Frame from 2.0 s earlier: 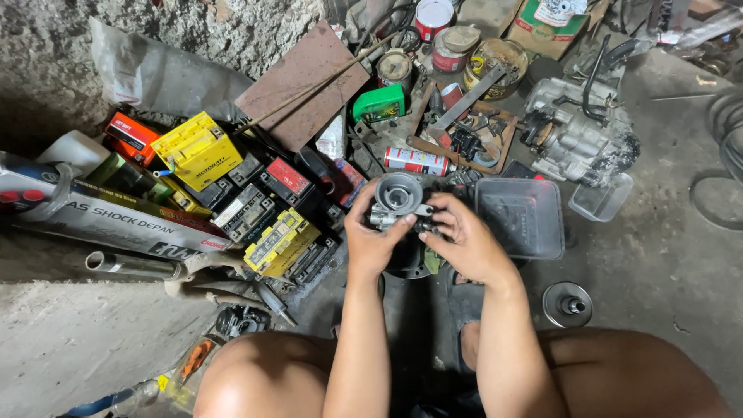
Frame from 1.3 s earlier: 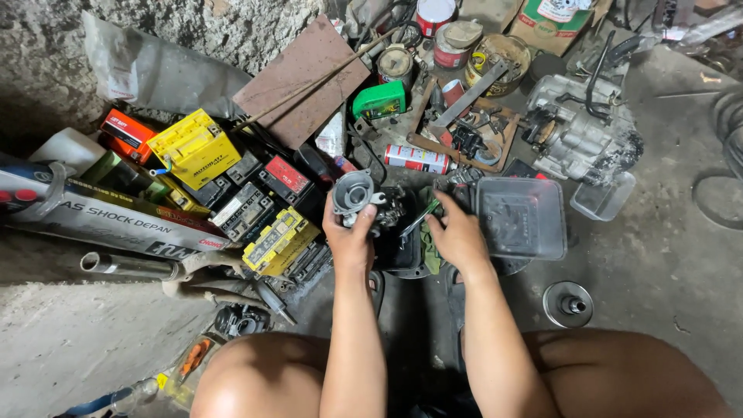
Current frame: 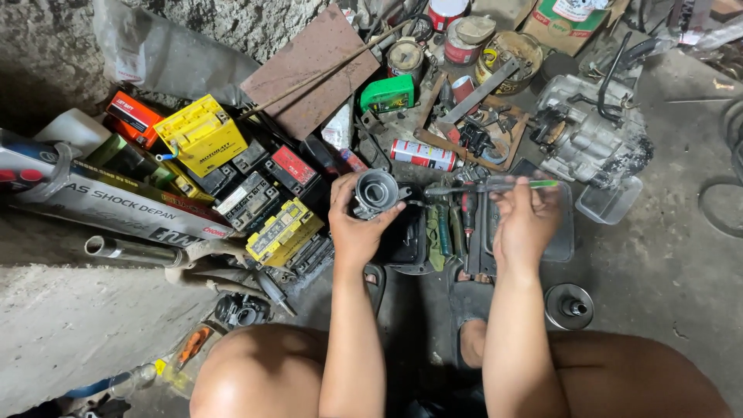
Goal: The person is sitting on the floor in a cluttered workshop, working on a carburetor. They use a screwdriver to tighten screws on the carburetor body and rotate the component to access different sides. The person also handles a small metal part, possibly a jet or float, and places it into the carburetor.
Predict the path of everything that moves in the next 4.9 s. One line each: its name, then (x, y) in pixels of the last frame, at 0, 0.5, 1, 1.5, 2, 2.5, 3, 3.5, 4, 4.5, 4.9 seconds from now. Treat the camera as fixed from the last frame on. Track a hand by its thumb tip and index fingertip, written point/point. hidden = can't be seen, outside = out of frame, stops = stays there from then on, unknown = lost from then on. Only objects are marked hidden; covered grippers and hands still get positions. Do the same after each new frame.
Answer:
silver metal carburetor: (376, 196) (407, 212) (410, 212) (419, 236) (420, 236) (423, 237) (391, 205) (368, 197) (386, 199) (413, 202) (391, 203)
clear toothbrush with green handle tip: (490, 187) (482, 189) (492, 199) (484, 204) (482, 198) (475, 200) (505, 188) (427, 219) (437, 214) stops
left hand: (406, 206)/(368, 180) (431, 230)/(404, 193) (428, 233)/(406, 195) (431, 260)/(427, 220) (428, 263)/(428, 224) (433, 264)/(432, 222) (419, 224)/(398, 190) (397, 203)/(343, 194) (416, 211)/(352, 184) (444, 219)/(390, 186) (360, 197)/(363, 176)
right hand: (521, 179)/(536, 172) (512, 181)/(532, 174) (518, 183)/(539, 179) (518, 196)/(541, 182) (524, 185)/(541, 180) (510, 185)/(527, 179) (540, 180)/(559, 179) (429, 214)/(436, 205) (447, 205)/(467, 192) (485, 202)/(450, 177) (489, 188)/(474, 175)

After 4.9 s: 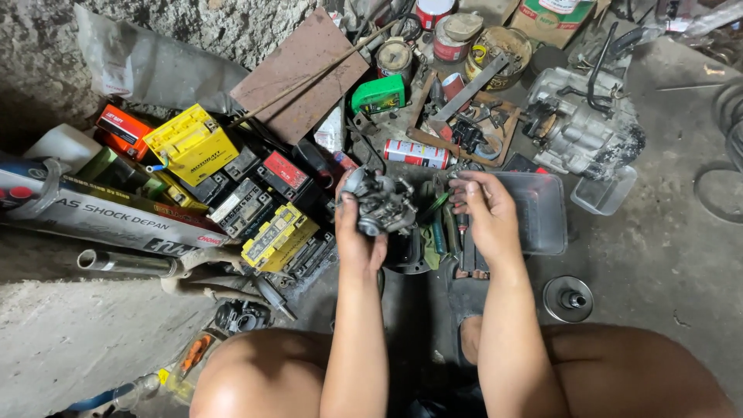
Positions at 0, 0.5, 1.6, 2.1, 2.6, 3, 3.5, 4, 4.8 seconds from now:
silver metal carburetor: (380, 203) (399, 214) (411, 197) (438, 183) (437, 185) (436, 184) (434, 183) (435, 183) (401, 176)
left hand: (349, 199)/(351, 178) (358, 185)/(395, 174) (366, 177)/(394, 177) (382, 186)/(382, 187) (385, 187)/(390, 182) (406, 188)/(411, 181) (403, 190)/(410, 179) (405, 185)/(409, 175) (421, 193)/(402, 180)
right hand: (476, 184)/(461, 172) (431, 205)/(424, 189) (438, 197)/(438, 187) (470, 183)/(463, 182) (470, 186)/(461, 184) (465, 181)/(461, 177) (464, 183)/(460, 179) (462, 184)/(457, 179) (413, 211)/(434, 190)

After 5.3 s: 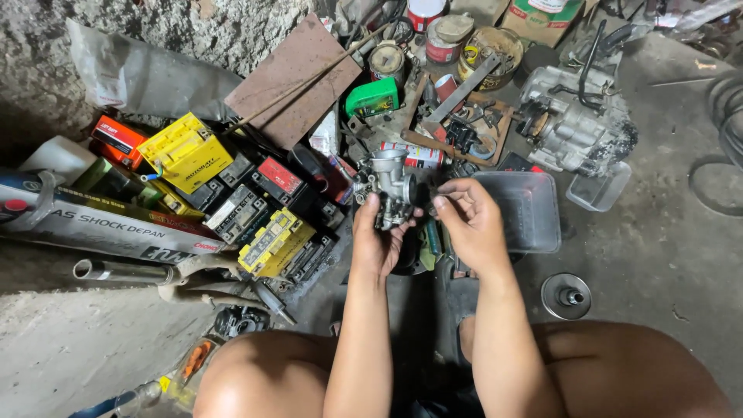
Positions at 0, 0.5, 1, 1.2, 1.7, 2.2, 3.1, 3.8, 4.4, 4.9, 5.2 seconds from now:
silver metal carburetor: (389, 186) (392, 192) (406, 194) (405, 192) (397, 193) (397, 194) (389, 193) (351, 201) (345, 200) (343, 201) (357, 203)
clear toothbrush with green handle tip: hidden hidden hidden hidden hidden hidden (423, 213) (415, 217) (418, 218) (450, 188) (456, 186)
left hand: (373, 194)/(391, 198) (376, 198)/(392, 202) (395, 201)/(399, 204) (395, 199)/(399, 202) (387, 197)/(393, 201) (386, 196)/(392, 202) (413, 229)/(375, 183) (356, 220)/(339, 196) (365, 213)/(316, 181) (362, 221)/(325, 177) (371, 226)/(338, 176)
right hand: (438, 200)/(441, 189) (426, 214)/(423, 197) (413, 227)/(409, 209) (412, 225)/(408, 209) (419, 224)/(418, 203) (431, 215)/(425, 198) (453, 195)/(445, 187) (417, 208)/(441, 195) (428, 207)/(429, 196) (486, 179)/(487, 166) (505, 176)/(506, 162)

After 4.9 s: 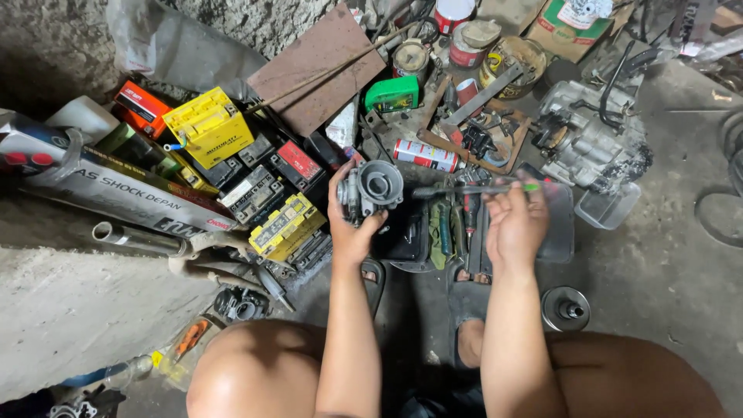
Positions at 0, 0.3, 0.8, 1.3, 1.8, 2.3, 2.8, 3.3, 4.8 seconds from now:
silver metal carburetor: (371, 192) (384, 194) (400, 205) (404, 208) (403, 215) (411, 220) (412, 217) (420, 224) (410, 217)
clear toothbrush with green handle tip: (476, 189) (485, 187) (483, 190) (478, 188) (482, 190) (488, 192) (479, 202) (472, 202) (494, 187)
left hand: (389, 214)/(355, 166) (395, 219)/(368, 166) (408, 228)/(391, 175) (406, 226)/(396, 185) (407, 221)/(394, 197) (405, 226)/(398, 190) (415, 235)/(410, 189) (420, 237)/(419, 192) (412, 236)/(410, 192)
right hand: (512, 184)/(515, 171) (534, 183)/(536, 169) (527, 185)/(537, 174) (522, 186)/(531, 176) (534, 188)/(540, 178) (538, 187)/(541, 178) (525, 186)/(523, 175) (521, 187)/(519, 172) (544, 186)/(545, 179)

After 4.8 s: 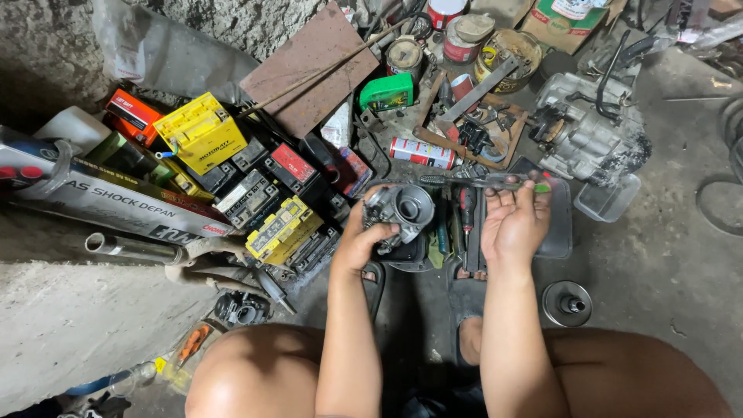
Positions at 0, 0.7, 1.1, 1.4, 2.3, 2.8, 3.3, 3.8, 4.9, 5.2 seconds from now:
silver metal carburetor: (399, 215) (362, 191) (358, 187) (363, 188) (402, 191) (414, 160) (381, 183) (396, 178) (413, 190) (404, 155)
clear toothbrush with green handle tip: (484, 182) (427, 225) (422, 250) (432, 256) (432, 256) (432, 256) (432, 256) (432, 256) (432, 256) (438, 252)
left hand: (402, 234)/(398, 190) (368, 207)/(351, 177) (363, 205)/(345, 183) (370, 207)/(352, 186) (421, 203)/(384, 171) (413, 185)/(391, 127) (370, 205)/(364, 174) (373, 203)/(397, 155) (387, 198)/(406, 152) (403, 166)/(379, 146)
right hand: (534, 180)/(534, 172) (441, 211)/(445, 205) (446, 232)/(456, 236) (474, 225)/(482, 228) (449, 221)/(451, 211) (454, 224)/(452, 212) (458, 223)/(456, 212) (459, 229)/(457, 216) (462, 228)/(463, 222) (448, 254)/(462, 244)

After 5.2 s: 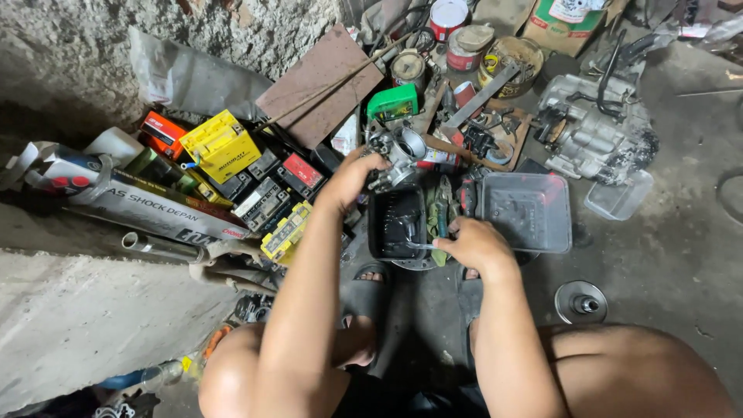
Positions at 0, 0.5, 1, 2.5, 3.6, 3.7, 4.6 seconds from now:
silver metal carburetor: (394, 157) (386, 178) (363, 179) (366, 191) (375, 193) (375, 192) (367, 191)
clear toothbrush with green handle tip: (431, 246) (433, 224) (463, 195) (423, 193) (423, 192) (424, 202) (432, 210)
left hand: (391, 166)/(373, 150) (364, 154)/(386, 171) (349, 166)/(358, 178) (352, 167)/(342, 192) (362, 171)/(351, 191) (360, 172)/(352, 190) (337, 179)/(354, 181)
right hand: (435, 245)/(451, 238) (448, 229)/(452, 225) (475, 199)/(477, 199) (445, 204)/(441, 197) (446, 202)/(442, 195) (443, 210)/(439, 200) (450, 219)/(447, 210)

